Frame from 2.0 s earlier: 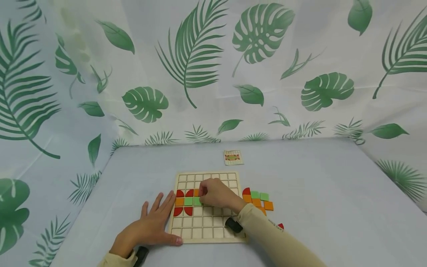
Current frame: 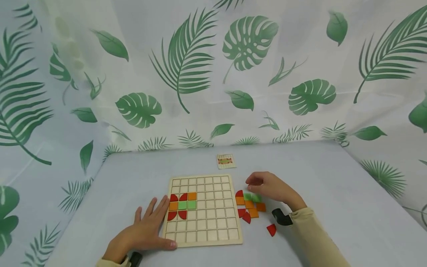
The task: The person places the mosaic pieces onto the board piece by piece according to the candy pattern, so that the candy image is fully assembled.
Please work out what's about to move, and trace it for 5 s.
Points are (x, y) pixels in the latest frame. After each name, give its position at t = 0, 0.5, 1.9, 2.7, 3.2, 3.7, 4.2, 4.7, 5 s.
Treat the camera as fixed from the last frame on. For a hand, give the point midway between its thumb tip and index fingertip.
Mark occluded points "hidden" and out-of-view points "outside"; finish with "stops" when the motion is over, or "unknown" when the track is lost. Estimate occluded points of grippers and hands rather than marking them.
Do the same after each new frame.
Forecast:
orange square tile: (261, 207) (261, 207) (261, 204) (244, 200) (227, 199) (211, 204) (197, 208) (191, 212) (190, 214)
right hand: (253, 186) (266, 195) (269, 204) (251, 197) (235, 196) (220, 201) (206, 205) (201, 210) (201, 210)

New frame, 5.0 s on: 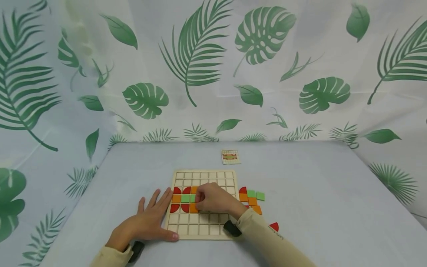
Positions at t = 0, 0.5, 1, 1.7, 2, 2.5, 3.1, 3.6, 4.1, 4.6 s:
right hand: (205, 206) (204, 205) (211, 198) (243, 179) (251, 181) (255, 189) (260, 187) (265, 207) (265, 212) (263, 206)

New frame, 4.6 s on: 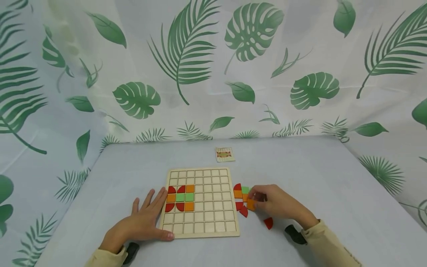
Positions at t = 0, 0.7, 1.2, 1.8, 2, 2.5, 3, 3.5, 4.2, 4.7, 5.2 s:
orange square tile: (252, 204) (234, 190) (215, 184) (200, 183) (200, 186) stops
right hand: (257, 202) (242, 188) (224, 182) (209, 182) (208, 184) (207, 185) (207, 186) (210, 184) (227, 177) (242, 176) (258, 189)

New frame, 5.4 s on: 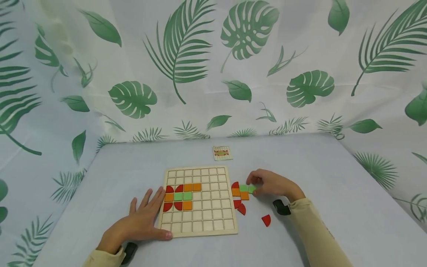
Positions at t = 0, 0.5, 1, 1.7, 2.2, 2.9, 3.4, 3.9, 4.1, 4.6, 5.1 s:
light green square tile: (252, 189) (252, 189) (250, 189) (230, 187) (215, 187) (199, 190) (197, 195) stops
right hand: (257, 190) (259, 190) (258, 187) (239, 184) (225, 185) (208, 189) (207, 192) (207, 193) (207, 192) (213, 186) (232, 177)

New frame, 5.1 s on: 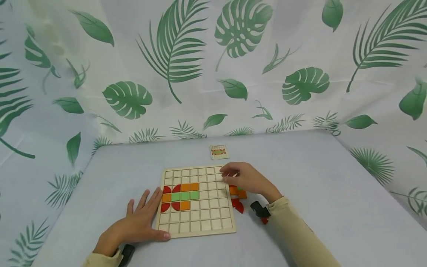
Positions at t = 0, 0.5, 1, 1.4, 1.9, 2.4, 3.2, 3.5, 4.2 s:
orange square tile: (242, 194) (242, 194) (242, 193) (246, 192) (248, 195) (246, 195) (218, 196) (208, 198) (195, 202)
right hand: (229, 176) (245, 180) (249, 193) (252, 194) (254, 195) (251, 191) (227, 194) (218, 195) (205, 199)

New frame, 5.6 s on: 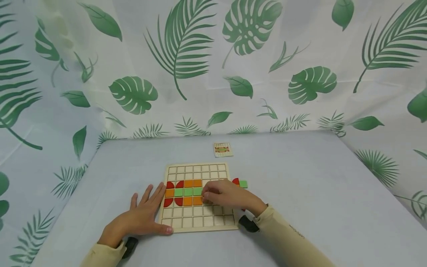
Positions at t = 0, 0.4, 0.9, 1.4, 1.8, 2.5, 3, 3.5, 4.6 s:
red quarter-circle tile: (236, 181) (236, 181) (236, 181) (236, 181) (237, 181) (235, 175) (225, 174) (213, 179) (205, 182)
right hand: (211, 197) (227, 180) (242, 173) (243, 180) (244, 182) (243, 174) (234, 174) (221, 177) (215, 181)

